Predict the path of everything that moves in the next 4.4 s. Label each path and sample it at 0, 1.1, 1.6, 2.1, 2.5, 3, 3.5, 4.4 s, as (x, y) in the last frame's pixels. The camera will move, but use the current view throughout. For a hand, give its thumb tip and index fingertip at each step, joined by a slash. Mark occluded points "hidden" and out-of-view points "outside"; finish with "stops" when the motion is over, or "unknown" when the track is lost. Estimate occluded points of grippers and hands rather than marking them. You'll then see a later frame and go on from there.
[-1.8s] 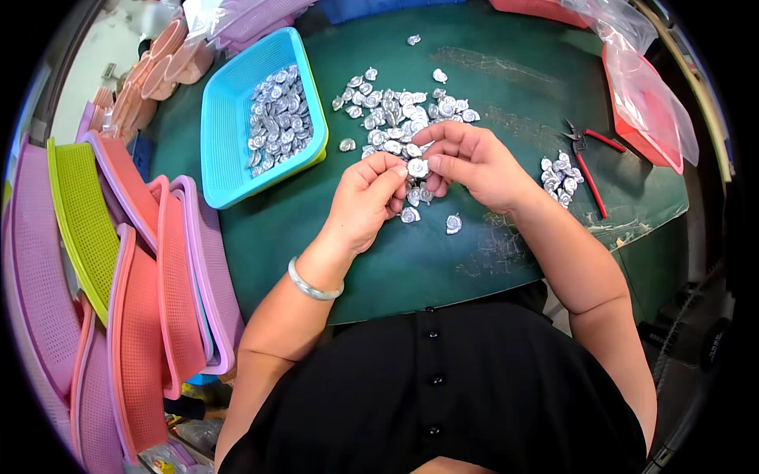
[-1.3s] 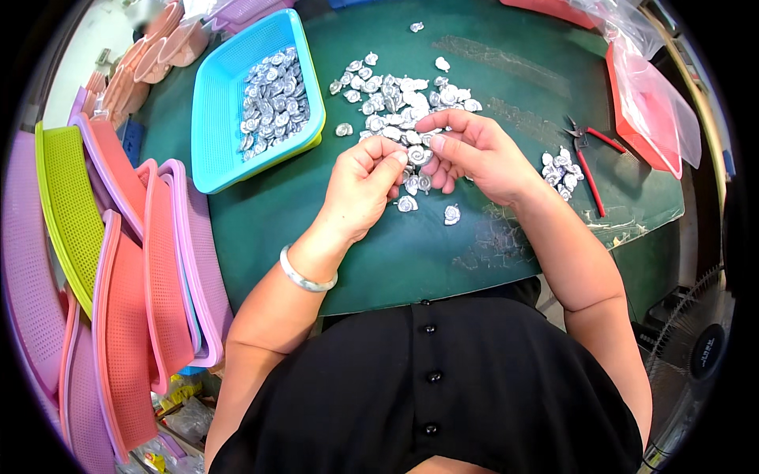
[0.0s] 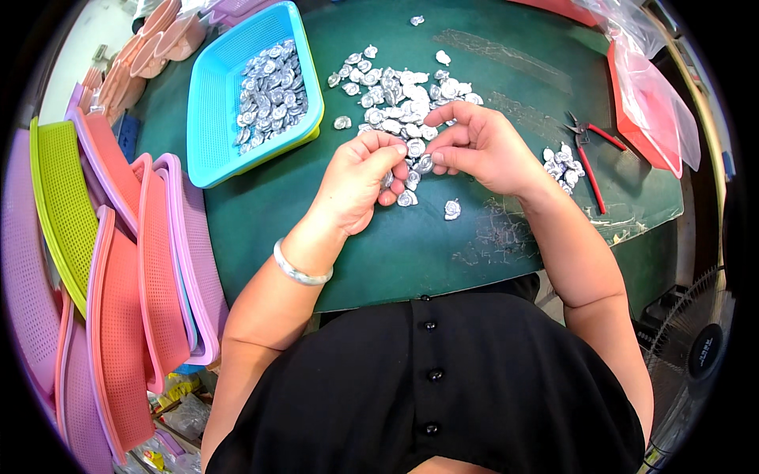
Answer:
handful of silver rose charms: (388, 179) (397, 182) (398, 178) (403, 191) (401, 187) (394, 176) (388, 174) hidden
silver rose charm: hidden (475, 166) (468, 166) (441, 159) (432, 161) (419, 158) hidden hidden
left hand: (399, 141)/(406, 154) (411, 161)/(413, 154) (401, 154)/(415, 154) (421, 160)/(429, 175) (418, 159)/(417, 165) (402, 148)/(405, 153) (395, 145)/(397, 148) (402, 206)/(407, 184)
right hand: (437, 155)/(428, 128) (465, 135)/(441, 101) (479, 166)/(438, 140) (454, 158)/(429, 112) (450, 156)/(427, 110) (461, 185)/(423, 137) (464, 195)/(413, 146) (547, 161)/(536, 130)

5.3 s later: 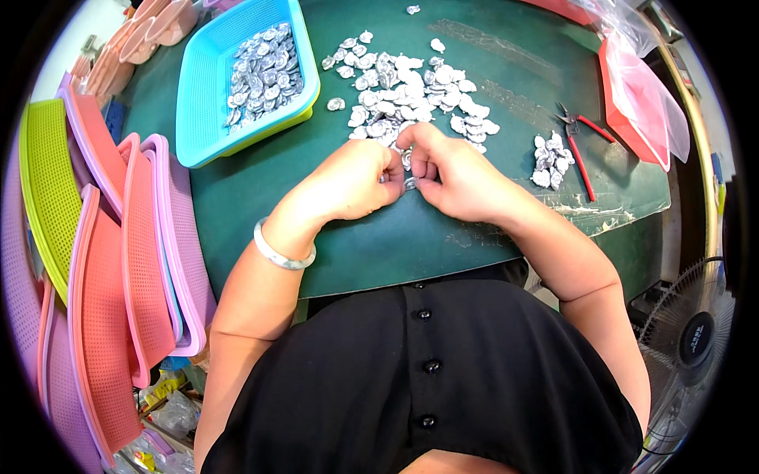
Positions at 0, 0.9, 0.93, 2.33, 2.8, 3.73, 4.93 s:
silver rose charm: (410, 182) (410, 130) (410, 130) (394, 134) hidden hidden hidden
silver rose charm: (408, 162) (408, 162) (408, 162) (408, 162) (470, 154) hidden hidden
left hand: (396, 188)/(394, 182) (402, 141)/(403, 144) (402, 141)/(403, 144) (391, 130)/(389, 132) (388, 140)/(391, 138) (414, 150)/(417, 151) (414, 141)/(423, 136)
right hand: (427, 181)/(408, 148) (433, 140)/(422, 99) (433, 139)/(422, 98) (425, 162)/(407, 134) (485, 144)/(468, 120) (473, 119)/(462, 96) (444, 141)/(432, 113)

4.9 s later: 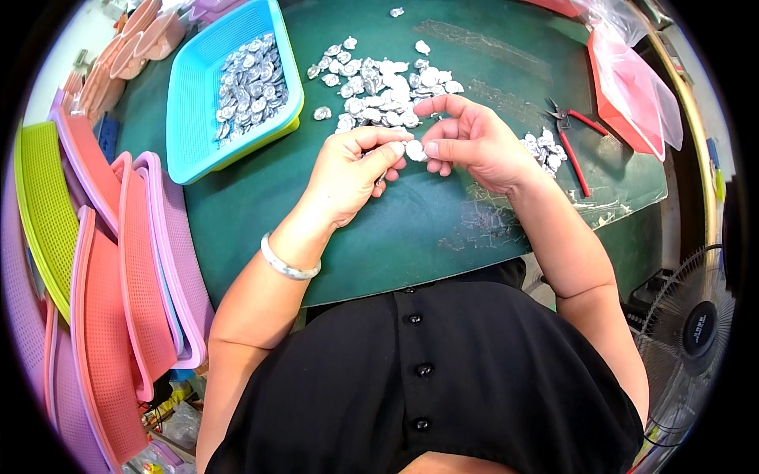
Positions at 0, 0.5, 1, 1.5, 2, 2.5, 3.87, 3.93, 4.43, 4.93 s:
left hand: (401, 147)/(410, 141) (399, 143)/(408, 143) (397, 141)/(402, 146) (404, 150)/(405, 153) (388, 143)/(397, 140) (386, 146)/(395, 140) (412, 154)/(414, 160) (411, 153)/(414, 161) (407, 148)/(409, 157) (412, 157)/(411, 161)
right hand: (431, 145)/(418, 117) (429, 144)/(419, 114) (427, 148)/(415, 111) (431, 142)/(418, 110) (463, 104)/(459, 77) (471, 134)/(456, 102) (433, 150)/(414, 116) (434, 146)/(414, 115) (439, 148)/(417, 120) (438, 148)/(420, 109)

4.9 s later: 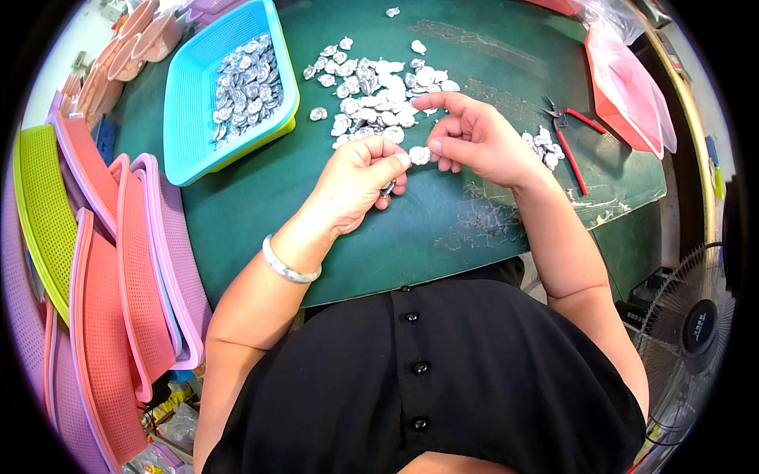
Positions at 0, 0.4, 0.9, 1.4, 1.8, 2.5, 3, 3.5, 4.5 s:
handful of silver rose charms: (387, 188) (382, 181) (376, 171) (246, 107) (238, 123) (238, 123) (238, 123) hidden hidden
silver rose charm: (419, 155) (414, 147) (400, 140) hidden hidden hidden hidden hidden hidden
silver rose charm: hidden hidden hidden (458, 145) (430, 148) (416, 152) (414, 149) (413, 153) hidden
left hand: (408, 157)/(407, 161) (403, 152)/(401, 151) (389, 138)/(388, 134) (262, 86)/(259, 79) (408, 143)/(414, 162) (401, 150)/(408, 169) (397, 144)/(403, 153) (400, 149)/(406, 152) (401, 148)/(404, 155)
right hand: (434, 147)/(416, 109) (433, 146)/(419, 100) (452, 122)/(440, 77) (471, 143)/(447, 110) (442, 147)/(420, 106) (433, 150)/(411, 107) (449, 138)/(430, 92) (450, 134)/(433, 98) (433, 147)/(416, 93)

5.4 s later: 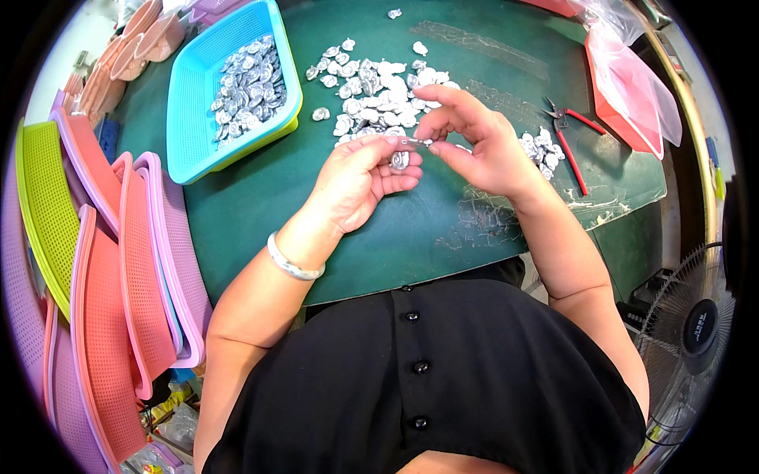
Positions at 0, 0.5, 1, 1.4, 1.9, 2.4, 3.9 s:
silver rose charm: hidden (460, 152) (458, 153) (430, 173) (436, 171) (434, 175) (427, 169)
left hand: (389, 137)/(409, 143) (387, 134)/(408, 139) (407, 154)/(414, 158) (417, 167)/(425, 171) (423, 165)/(427, 152) (414, 151)/(433, 152) (419, 159)/(426, 151)
right hand: (440, 146)/(419, 94) (464, 124)/(446, 85) (472, 156)/(457, 122) (451, 171)/(439, 132) (455, 170)/(452, 120) (457, 186)/(460, 138) (446, 171)/(447, 124)

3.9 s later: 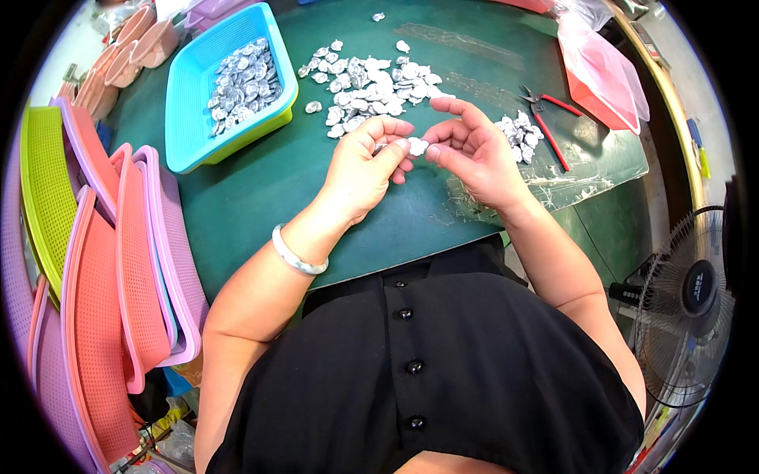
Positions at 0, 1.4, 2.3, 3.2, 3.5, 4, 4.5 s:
left hand: (407, 141)/(413, 134) (385, 135)/(391, 130) (395, 130)/(396, 139) (387, 127)/(397, 122) (378, 125)/(390, 123) (381, 126)/(390, 131) (388, 126)/(394, 137)
right hand: (433, 150)/(431, 107) (426, 130)/(407, 83) (412, 124)/(398, 94) (421, 130)/(417, 85) (437, 115)/(429, 76) (419, 128)/(411, 91) (416, 136)/(409, 91)

